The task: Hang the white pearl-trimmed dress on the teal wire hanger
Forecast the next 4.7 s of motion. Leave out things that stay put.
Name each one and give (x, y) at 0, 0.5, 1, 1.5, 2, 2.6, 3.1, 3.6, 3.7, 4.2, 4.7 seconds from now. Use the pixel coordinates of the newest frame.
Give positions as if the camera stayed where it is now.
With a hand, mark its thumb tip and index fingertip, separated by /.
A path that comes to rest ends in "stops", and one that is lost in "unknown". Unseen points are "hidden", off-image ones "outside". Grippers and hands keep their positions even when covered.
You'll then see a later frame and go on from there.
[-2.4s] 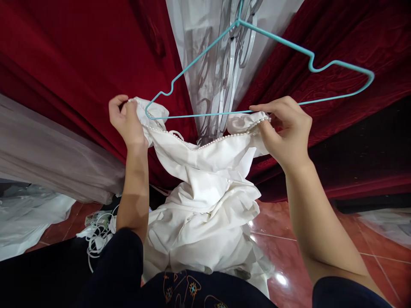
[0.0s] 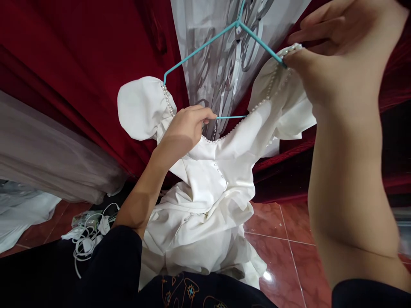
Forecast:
white pearl-trimmed dress: (207, 190) (208, 193) (207, 193) (206, 198) (209, 197) (208, 196) (207, 204) (206, 201) (207, 202) (209, 201) (207, 199)
teal wire hanger: (234, 70) (242, 73) (239, 72) (237, 72) (242, 72) (234, 72) (243, 72) (249, 75) (248, 75) (246, 74) (244, 73)
left hand: (199, 124)/(217, 126) (202, 119)/(223, 116) (141, 90)/(143, 85) (179, 129)/(188, 133) (187, 126)/(199, 126) (172, 122)/(184, 122) (181, 123)/(193, 123) (160, 132)/(155, 131) (139, 118)/(136, 124) (159, 51)/(161, 47) (213, 123)/(230, 120)
right hand: (291, 61)/(310, 35) (234, 126)/(228, 118) (230, 126)/(222, 118) (226, 125)/(219, 117) (273, 99)/(309, 57) (321, 119)/(317, 107) (269, 129)/(256, 119) (260, 124)/(248, 121) (260, 124)/(248, 122) (257, 125)/(245, 122) (255, 127)/(245, 123)

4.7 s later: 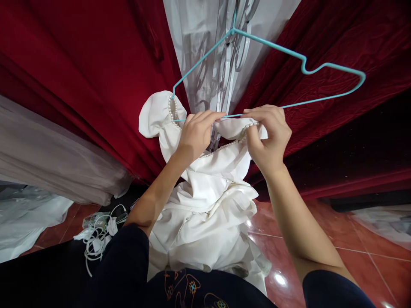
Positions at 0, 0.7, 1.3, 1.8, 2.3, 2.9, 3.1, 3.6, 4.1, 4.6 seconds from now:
teal wire hanger: (234, 74) (228, 73) (230, 71) (228, 75) (217, 73) (222, 72) (222, 72) (227, 71) (236, 73) (235, 73)
left hand: (209, 123)/(226, 119) (198, 125)/(219, 119) (184, 113)/(196, 107) (132, 92)/(132, 85) (173, 137)/(181, 135) (181, 121)/(191, 122) (178, 121)/(187, 121) (182, 120)/(190, 119) (188, 126)/(196, 120) (127, 109)/(124, 111)

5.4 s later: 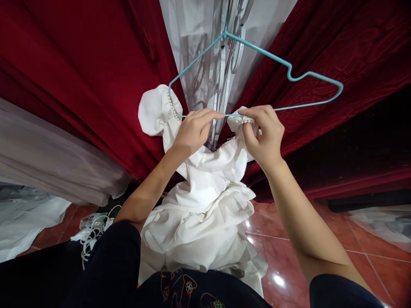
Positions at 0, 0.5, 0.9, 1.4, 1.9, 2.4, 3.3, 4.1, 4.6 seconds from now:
left hand: (206, 121)/(226, 121) (200, 122)/(218, 123) (203, 123)/(215, 123) (183, 113)/(193, 99) (133, 110)/(135, 111) (182, 121)/(191, 117) (177, 121)/(187, 119) (184, 133)/(191, 128) (134, 92)/(123, 88)
right hand: (247, 125)/(237, 115) (337, 82)/(355, 62) (283, 50)/(282, 32) (226, 129)/(220, 116) (227, 127)/(220, 117) (224, 130)/(217, 118) (312, 108)/(312, 101) (244, 121)/(234, 117) (247, 121)/(235, 121)

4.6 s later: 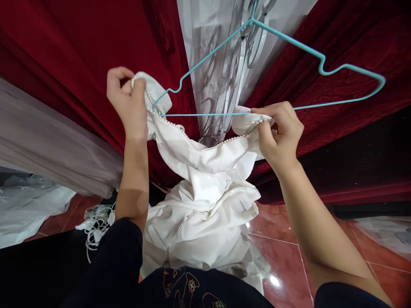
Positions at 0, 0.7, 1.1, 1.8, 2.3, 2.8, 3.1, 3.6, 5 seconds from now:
white pearl-trimmed dress: (207, 195) (212, 195) (213, 190) (212, 188) (210, 192) (213, 191) (212, 195) (213, 193) (207, 196)
teal wire hanger: (252, 68) (248, 66) (244, 66) (241, 68) (244, 69) (246, 69) (245, 69) (243, 66) (248, 68)
left hand: (143, 84)/(134, 80) (219, 118)/(238, 117) (218, 119)/(233, 119) (220, 125)/(231, 120) (167, 90)/(171, 85) (160, 127)/(161, 133) (186, 142)/(194, 142) (188, 122)/(206, 116) (145, 106)/(139, 109)
right hand: (263, 119)/(250, 118) (266, 122)/(256, 115) (384, 73)/(394, 68) (240, 114)/(242, 103) (242, 121)/(233, 114) (243, 122)/(234, 117) (243, 123)/(231, 115) (277, 103)/(298, 67) (266, 120)/(254, 112)

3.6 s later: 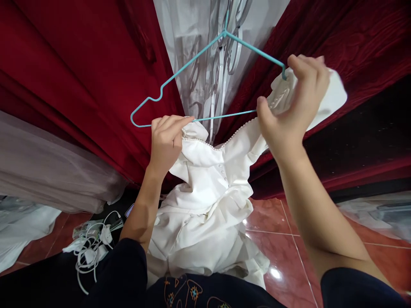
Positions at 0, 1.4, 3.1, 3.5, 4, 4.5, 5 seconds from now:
left hand: (177, 129)/(194, 122) (132, 116)/(126, 119) (198, 123)/(213, 123) (178, 113)/(180, 93) (117, 105)/(121, 103) (186, 132)/(192, 127) (185, 130)/(201, 125)
right hand: (257, 106)/(271, 74) (250, 122)/(238, 115) (263, 88)/(258, 80) (223, 129)/(215, 119) (225, 127)/(215, 120) (226, 127)/(213, 121) (265, 102)/(280, 76)

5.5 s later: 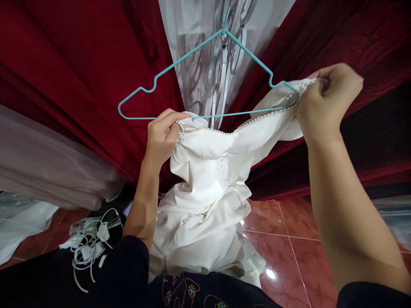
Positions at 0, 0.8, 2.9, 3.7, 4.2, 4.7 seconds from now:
teal wire hanger: (221, 74) (232, 75) (225, 76) (227, 74) (226, 77) (221, 77)
left hand: (177, 126)/(193, 122) (165, 138)/(167, 131) (203, 123)/(219, 125) (208, 126)/(221, 125) (157, 94)/(159, 84) (161, 128)/(161, 120)
right hand: (310, 92)/(301, 86) (252, 117)/(241, 112) unknown

